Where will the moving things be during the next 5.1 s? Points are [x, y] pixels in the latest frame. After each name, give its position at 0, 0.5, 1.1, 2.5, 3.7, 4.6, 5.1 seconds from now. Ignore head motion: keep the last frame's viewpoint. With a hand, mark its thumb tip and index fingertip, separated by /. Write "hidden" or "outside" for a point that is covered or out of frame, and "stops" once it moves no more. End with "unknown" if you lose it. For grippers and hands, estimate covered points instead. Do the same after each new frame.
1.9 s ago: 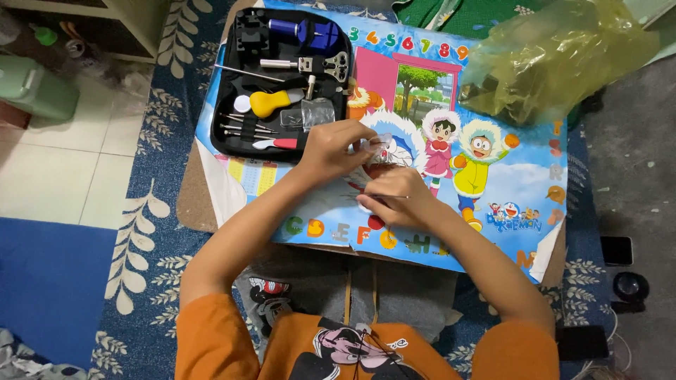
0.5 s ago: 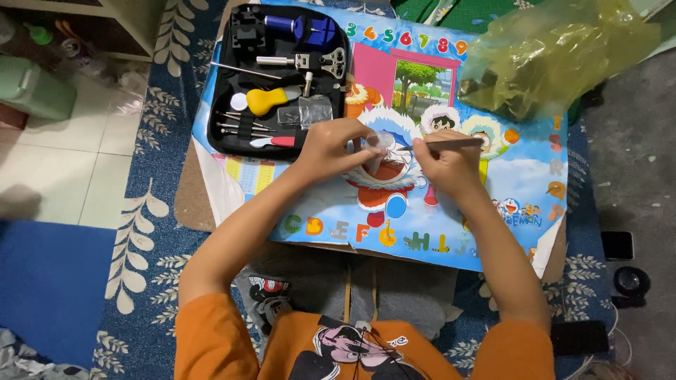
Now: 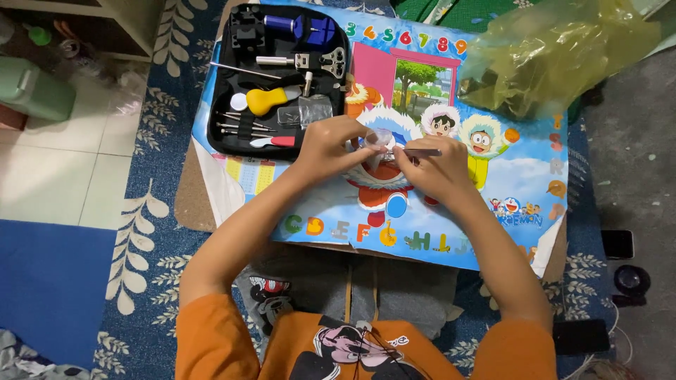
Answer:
metal tweezers: [414, 152] [417, 152] [458, 150] [428, 142] [450, 136] [452, 138] [422, 149]
left hand: [380, 146]/[373, 141] [380, 146]/[373, 141] [383, 154]/[374, 150] [383, 155]/[376, 149] stops
right hand: [398, 145]/[414, 168] [401, 144]/[415, 171] [427, 134]/[421, 166] [407, 142]/[425, 176] [434, 130]/[433, 167] [434, 134]/[443, 163] [417, 145]/[428, 163]

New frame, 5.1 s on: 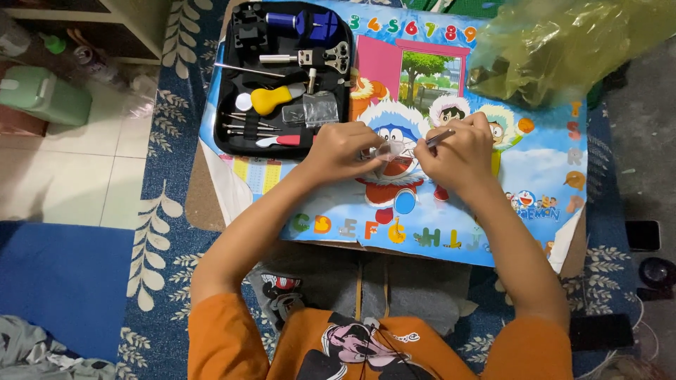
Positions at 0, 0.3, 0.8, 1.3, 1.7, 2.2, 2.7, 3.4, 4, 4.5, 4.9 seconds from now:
metal tweezers: [431, 142] [436, 139] [433, 142] [438, 139] [460, 150] [447, 132] [433, 141] [462, 152] [462, 144] [434, 135] [428, 138]
right hand: [425, 139]/[437, 157] [424, 137]/[437, 154] [423, 139]/[436, 157] [423, 135]/[433, 154] [422, 138]/[424, 165] [419, 139]/[436, 164] [413, 140]/[432, 160] [427, 138]/[424, 164] [428, 134]/[437, 162] [412, 142]/[429, 173] [410, 141]/[424, 167]

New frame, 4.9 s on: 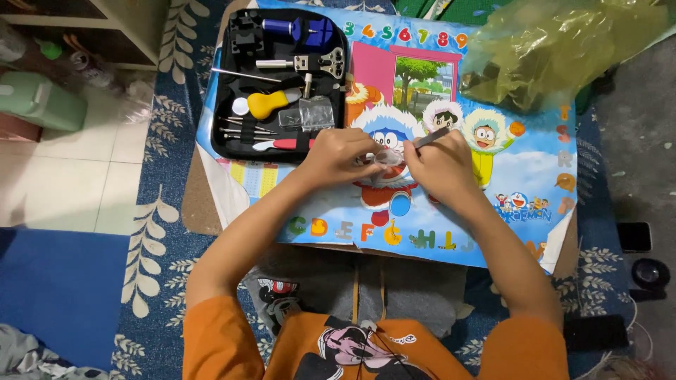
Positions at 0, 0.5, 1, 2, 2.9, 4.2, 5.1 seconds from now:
metal tweezers: [423, 141] [438, 154] [434, 142] [460, 142] [426, 159] [432, 148] [446, 143]
right hand: [405, 144]/[419, 170] [403, 144]/[413, 169] [406, 140]/[419, 157] [420, 137]/[423, 155] [409, 159]/[422, 169] [411, 150]/[423, 168] [411, 141]/[415, 170]

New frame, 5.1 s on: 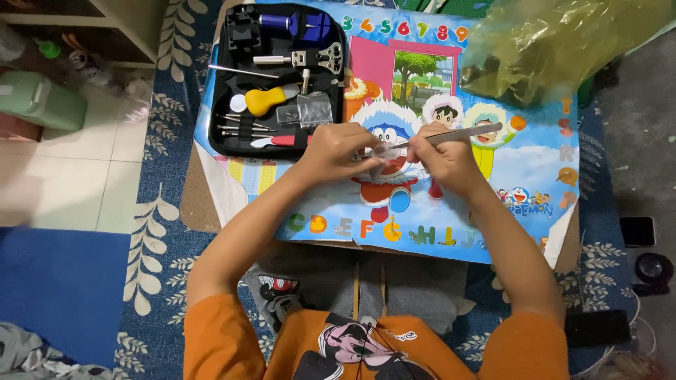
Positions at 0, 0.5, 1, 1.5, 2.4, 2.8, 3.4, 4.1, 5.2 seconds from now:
metal tweezers: [446, 137] [438, 144] [424, 150] [469, 137] [421, 159] [421, 156] [478, 137] [467, 141] [470, 134]
small clear plastic bag: [386, 152] [373, 121] [375, 128] [383, 142] [383, 143] [382, 145] [385, 148] stops
left hand: [385, 158]/[377, 150] [373, 129]/[366, 123] [377, 135]/[369, 130] [385, 149]/[374, 143] [383, 149]/[376, 141] [384, 148]/[376, 140] [385, 155]/[376, 146] stops
right hand: [411, 136]/[415, 165] [411, 141]/[427, 164] [407, 148]/[428, 166] [432, 133]/[437, 171] [399, 165]/[409, 172] [401, 155]/[413, 167] [441, 129]/[437, 160] [424, 140]/[438, 166] [428, 125]/[426, 155]

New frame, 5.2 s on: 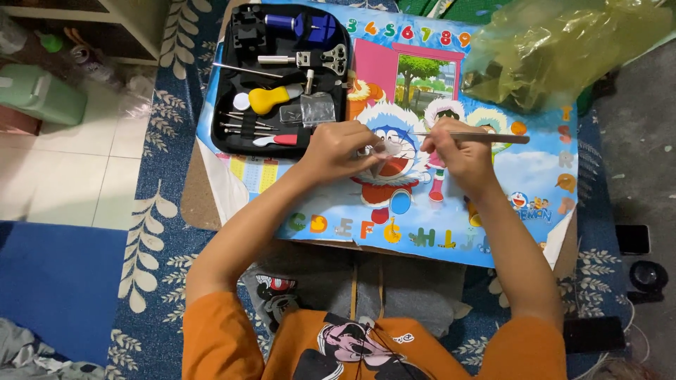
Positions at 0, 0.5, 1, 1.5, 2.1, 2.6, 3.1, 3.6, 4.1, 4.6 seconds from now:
metal tweezers: [471, 137] [472, 140] [445, 161] [444, 163] [462, 161] [458, 154] [473, 155] [426, 146] [460, 146] [455, 146]
right hand: [430, 128]/[427, 157] [434, 129]/[439, 165] [406, 153]/[421, 172] [407, 150]/[422, 172] [419, 156]/[432, 180] [421, 144]/[425, 170] [431, 144]/[438, 167] [411, 147]/[430, 170] [419, 137]/[424, 164] [420, 138]/[409, 160]

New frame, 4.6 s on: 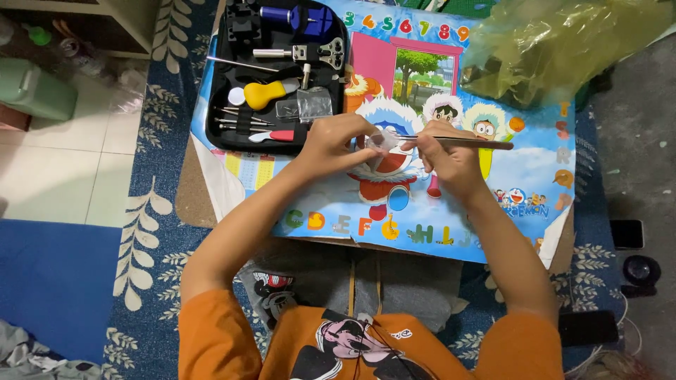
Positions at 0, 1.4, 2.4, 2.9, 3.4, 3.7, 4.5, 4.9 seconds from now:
metal tweezers: [454, 141] [426, 141] [432, 134] [463, 119] [450, 132] [471, 126] [415, 150] [465, 145]
right hand: [419, 133]/[408, 155] [405, 144]/[411, 158] [407, 142]/[413, 167] [429, 121]/[424, 150] [414, 137]/[411, 163] [434, 127]/[432, 153] [401, 146]/[419, 165] [430, 128]/[429, 156]

